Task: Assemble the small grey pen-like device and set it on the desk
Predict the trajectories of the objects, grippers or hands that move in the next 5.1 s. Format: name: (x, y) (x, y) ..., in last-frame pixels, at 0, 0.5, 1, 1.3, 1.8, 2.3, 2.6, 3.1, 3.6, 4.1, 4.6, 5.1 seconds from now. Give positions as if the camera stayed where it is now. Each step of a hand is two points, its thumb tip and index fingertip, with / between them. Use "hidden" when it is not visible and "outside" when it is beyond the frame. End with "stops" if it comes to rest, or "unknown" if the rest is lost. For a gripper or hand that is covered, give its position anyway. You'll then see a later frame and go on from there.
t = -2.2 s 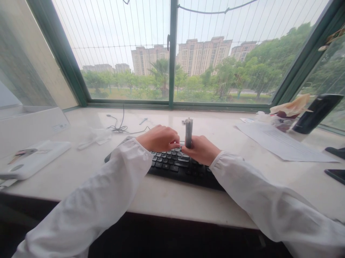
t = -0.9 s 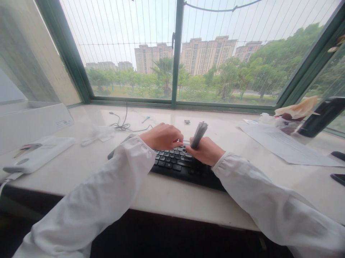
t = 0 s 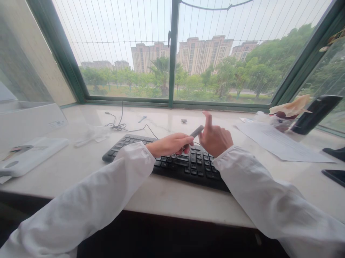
grey pen-like keycap puller tool: (195, 134) (200, 128) (200, 128) (199, 127) (203, 133) (200, 144) (200, 145) (198, 147) (202, 144) (201, 145) (207, 126) (201, 122)
left hand: (196, 137)/(193, 147) (195, 138)/(193, 146) (193, 139)/(190, 144) (193, 138)/(191, 143) (190, 138)/(186, 144) (185, 142)/(182, 145) (184, 152)/(184, 150) (184, 155)/(183, 153) (183, 155)/(183, 154) (182, 155)/(182, 155) (189, 138)/(189, 141) (193, 129)/(195, 139)
right hand: (200, 129)/(206, 119) (192, 129)/(190, 135) (193, 129)/(194, 121) (198, 127)/(209, 104) (195, 142)/(191, 140) (194, 155)/(190, 150) (195, 155)/(191, 150) (194, 157)/(189, 154) (196, 152)/(192, 149) (197, 155)/(191, 151) (200, 132)/(197, 125) (202, 134)/(190, 119)

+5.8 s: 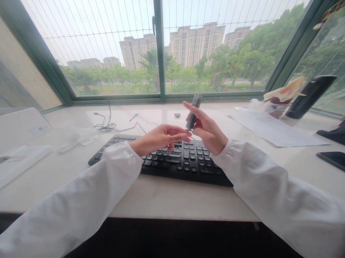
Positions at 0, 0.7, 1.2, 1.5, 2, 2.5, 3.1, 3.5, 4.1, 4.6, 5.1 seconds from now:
grey pen-like keycap puller tool: (194, 112) (205, 115) (198, 126) (197, 128) (197, 130) (193, 129) (193, 129) (194, 128) (191, 124) (192, 125) (189, 125)
left hand: (191, 136)/(192, 138) (187, 140)/(185, 143) (181, 149)/(179, 147) (179, 150)/(182, 148) (175, 149)/(181, 149) (175, 150)/(180, 149) (179, 151)/(178, 149) (179, 151)/(176, 146) (177, 148)/(177, 147) (175, 145)/(176, 146) (179, 150)/(177, 148)
right hand: (193, 128)/(184, 103) (185, 135)/(189, 136) (181, 146)/(187, 143) (184, 151)/(186, 143) (184, 152)/(187, 145) (182, 150)/(186, 145) (182, 150)/(185, 144) (184, 151)/(185, 144) (182, 149)/(183, 142) (181, 149)/(182, 146) (179, 150)/(183, 151)

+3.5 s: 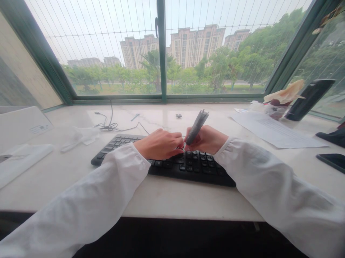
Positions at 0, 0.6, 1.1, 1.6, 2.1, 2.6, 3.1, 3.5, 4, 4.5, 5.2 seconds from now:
grey pen-like keycap puller tool: (196, 128) (194, 125) (195, 126) (192, 125) (192, 127) (192, 126) (194, 126) (193, 127) (192, 127) (191, 127) (189, 126)
left hand: (181, 151)/(179, 146) (180, 148)/(179, 147) (178, 145)/(178, 147) (182, 150)/(180, 148) (182, 151)/(180, 148) (181, 151)/(182, 150) (175, 146)/(182, 149) (178, 146)/(182, 149) (176, 145)/(183, 149) (174, 144)/(181, 149) (181, 142)/(181, 140)
right hand: (186, 151)/(188, 145) (185, 149)/(185, 143) (184, 149)/(185, 146) (182, 150)/(185, 151) (182, 150)/(183, 151) (182, 150)/(183, 151) (182, 150)/(184, 150) (182, 150)/(183, 150) (183, 150)/(184, 151) (185, 148)/(182, 150) (184, 148)/(182, 148)

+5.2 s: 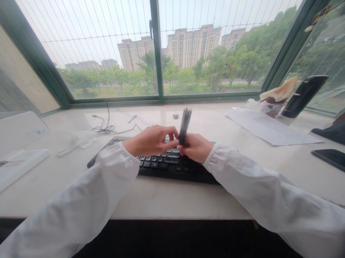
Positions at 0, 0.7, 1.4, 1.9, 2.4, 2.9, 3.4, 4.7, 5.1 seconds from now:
grey pen-like keycap puller tool: (184, 127) (183, 128) (167, 126) (173, 132) (177, 140) (179, 142) (179, 140) (177, 137) (177, 136)
left hand: (176, 143)/(176, 141) (175, 146)/(174, 149) (175, 138)/(172, 138) (176, 152)/(172, 145) (177, 149)/(174, 148) (174, 148)/(167, 151) (174, 147)/(165, 150) stops
right hand: (181, 148)/(178, 149) (179, 149)/(174, 148) (180, 153)/(176, 149) (180, 148)/(177, 149) (180, 148)/(178, 148) (181, 154)/(179, 149) (182, 159)/(178, 149) (177, 154)/(180, 152) (176, 154)/(180, 153)

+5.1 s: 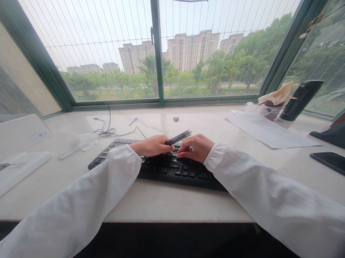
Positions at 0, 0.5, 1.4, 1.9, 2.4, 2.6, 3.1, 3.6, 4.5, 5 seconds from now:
grey pen-like keycap puller tool: (177, 139) (177, 139) (176, 138) (176, 139) (176, 140) (176, 140) (175, 139) (176, 138) (172, 128) (172, 131)
left hand: (175, 150)/(165, 152) (175, 150)/(164, 152) (174, 149)/(164, 152) (173, 150)/(163, 152) (172, 151)/(163, 150) (173, 151)/(163, 150) (173, 150)/(163, 151) (173, 150)/(163, 151) (179, 135)/(168, 142) (180, 134)/(176, 139)

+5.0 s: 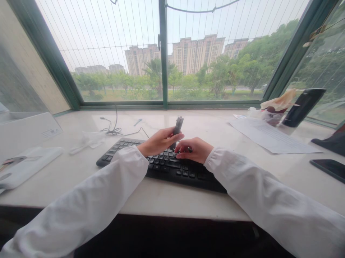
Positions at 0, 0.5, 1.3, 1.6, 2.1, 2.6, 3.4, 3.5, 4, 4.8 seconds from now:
grey pen-like keycap puller tool: (176, 133) (173, 132) (174, 132) (174, 132) (174, 133) (174, 132) (177, 132) (180, 133) (193, 136) (194, 136)
left hand: (183, 135)/(179, 140) (181, 132)/(175, 139) (181, 133)/(179, 138) (179, 133)/(179, 137) (178, 140)/(179, 139) (176, 141)/(179, 136) (182, 141)/(183, 135) (184, 141)/(184, 136) (183, 135)/(184, 135) (180, 164)/(181, 152)

